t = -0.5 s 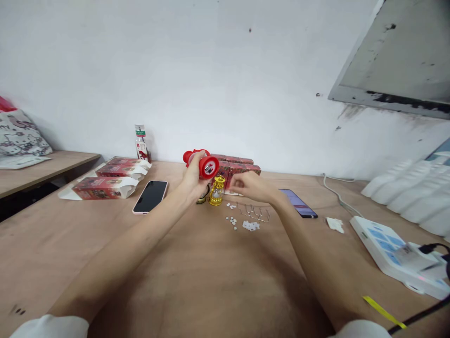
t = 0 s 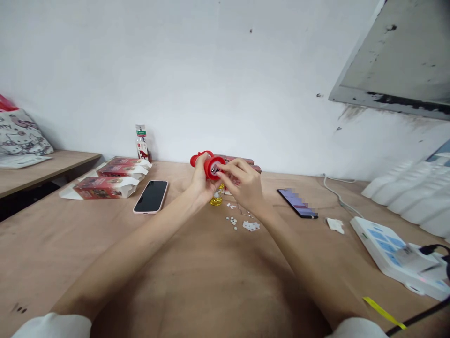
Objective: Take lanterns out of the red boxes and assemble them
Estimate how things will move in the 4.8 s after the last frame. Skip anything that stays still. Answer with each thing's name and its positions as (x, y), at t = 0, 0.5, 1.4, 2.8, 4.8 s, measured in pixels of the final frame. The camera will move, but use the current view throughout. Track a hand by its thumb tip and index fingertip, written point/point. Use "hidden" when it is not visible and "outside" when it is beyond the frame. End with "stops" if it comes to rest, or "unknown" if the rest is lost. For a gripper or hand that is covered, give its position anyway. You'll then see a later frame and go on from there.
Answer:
red mini lantern: (207, 164) (211, 162) (212, 164) (211, 166) (238, 182)
left hand: (211, 153)/(213, 158) (214, 151)/(216, 159) (214, 156)/(221, 161) (210, 160)/(213, 170) (234, 179)/(232, 203)
right hand: (221, 172)/(214, 169) (217, 175)/(210, 172) (217, 176)/(212, 172) (216, 178)/(213, 177) (233, 166)/(234, 169)

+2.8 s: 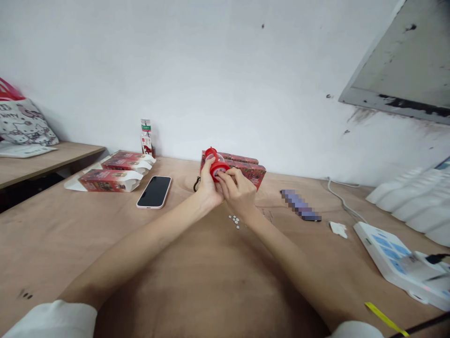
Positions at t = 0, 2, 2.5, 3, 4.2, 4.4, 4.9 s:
red mini lantern: (216, 163) (245, 179) hidden hidden (217, 165) (189, 170) (183, 185)
left hand: (216, 157)/(218, 167) (239, 178)/(237, 201) (239, 217)/(233, 221) (240, 211)/(237, 215) (236, 216)/(238, 208) (235, 216)/(238, 204) (231, 216)/(234, 206)
right hand: (222, 175)/(218, 174) (238, 164)/(239, 167) unknown

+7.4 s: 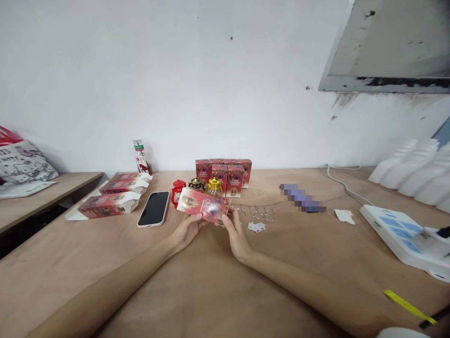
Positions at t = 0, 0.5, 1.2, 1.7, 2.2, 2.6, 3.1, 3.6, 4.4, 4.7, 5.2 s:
red cardboard lantern box: (203, 206) (202, 203) (212, 212) (157, 144) (177, 165) (188, 173) (192, 177) (191, 174) (194, 191) (148, 152) (116, 178)
red mini lantern: hidden hidden hidden (229, 175) (213, 208) stops
left hand: (205, 215)/(209, 210) (201, 209)/(204, 209) (211, 222)/(208, 208) (170, 154)/(157, 147) (187, 175)/(187, 148) (185, 182)/(196, 161) (189, 184)/(196, 165) (188, 182)/(194, 160) (188, 198)/(197, 180) (152, 164)/(137, 150) (125, 186)/(131, 168)
right hand: (222, 215)/(222, 209) (242, 216)/(237, 201) (232, 218)/(229, 221) (248, 173)/(247, 174) (215, 190)/(212, 194) (222, 170)/(220, 173) (218, 179)/(223, 167) (226, 180)/(221, 164) (234, 187)/(213, 181) (238, 176)/(220, 169) (233, 230)/(197, 221)

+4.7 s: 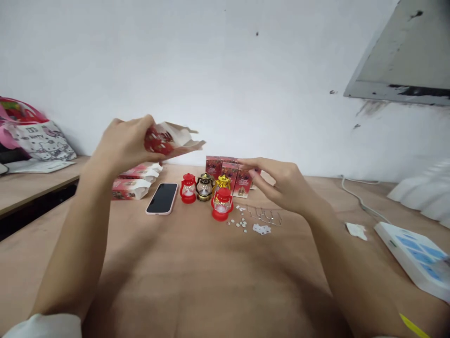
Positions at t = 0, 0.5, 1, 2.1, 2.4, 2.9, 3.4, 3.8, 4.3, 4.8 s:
red cardboard lantern box: (166, 140) (129, 163) (127, 169) (122, 165) stops
red mini lantern: (222, 204) (222, 204) (222, 204) (211, 201) (205, 188) (210, 178) (217, 172) (218, 175) (215, 173) (193, 173)
small metal S-hook: hidden hidden hidden hidden hidden hidden (240, 165) (251, 158) (238, 165) hidden
left hand: (167, 152)/(153, 137) (136, 172)/(143, 155) (132, 167)/(131, 145) unknown
right hand: (252, 173)/(234, 165) (247, 224)/(214, 209) unknown

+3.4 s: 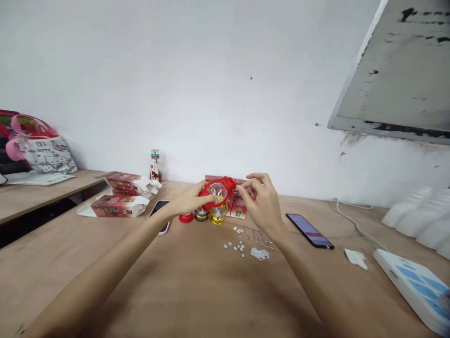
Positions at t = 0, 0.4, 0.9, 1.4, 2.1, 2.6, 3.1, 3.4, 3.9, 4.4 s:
red mini lantern: (217, 192) (218, 195) (215, 193) (194, 193) (204, 185) (214, 249) (212, 247) (216, 247) (211, 238) (211, 238)
small metal S-hook: (239, 188) (249, 182) (236, 188) hidden hidden (288, 248) stops
left hand: (219, 196)/(216, 193) (215, 204)/(217, 194) (213, 200)/(206, 196) (203, 192)/(198, 175) (214, 194)/(206, 166) (219, 253)/(227, 232) (217, 255)/(221, 236) (219, 254)/(221, 237) (212, 243)/(212, 231) (213, 243)/(213, 231)
right hand: (241, 186)/(240, 191) (254, 182)/(254, 186) (249, 185)/(246, 190) (294, 230)/(296, 238) (261, 211)/(258, 213) (224, 249)/(219, 245) (225, 247)/(222, 249) (230, 244)/(226, 246) (244, 226)/(244, 230) (243, 235)/(240, 235)

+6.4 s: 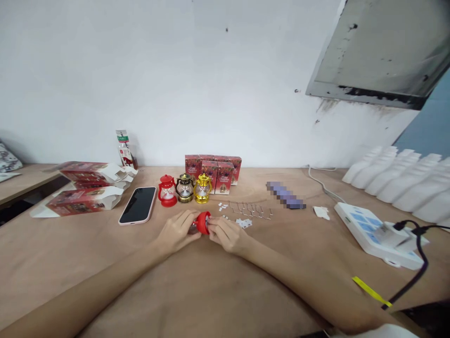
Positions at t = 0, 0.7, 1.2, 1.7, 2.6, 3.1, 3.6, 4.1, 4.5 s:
red mini lantern: (198, 224) (195, 216) (196, 220) (198, 221) (201, 216) (203, 217) (202, 216) (198, 212) (198, 212)
left hand: (199, 229)/(202, 217) (197, 219)/(198, 207) (202, 224)/(198, 212) (201, 224)/(199, 215) (201, 220)/(202, 209) (201, 220)/(203, 212) (199, 216)/(205, 211) (192, 214)/(202, 205) (193, 216)/(201, 206)
right hand: (210, 229)/(205, 233) (242, 218)/(244, 220) (210, 220)/(209, 220) (210, 218)/(207, 218) (215, 216)/(212, 218) (215, 218)/(211, 218) (214, 218)/(211, 219) (213, 220)/(209, 222) (208, 226)/(208, 223)

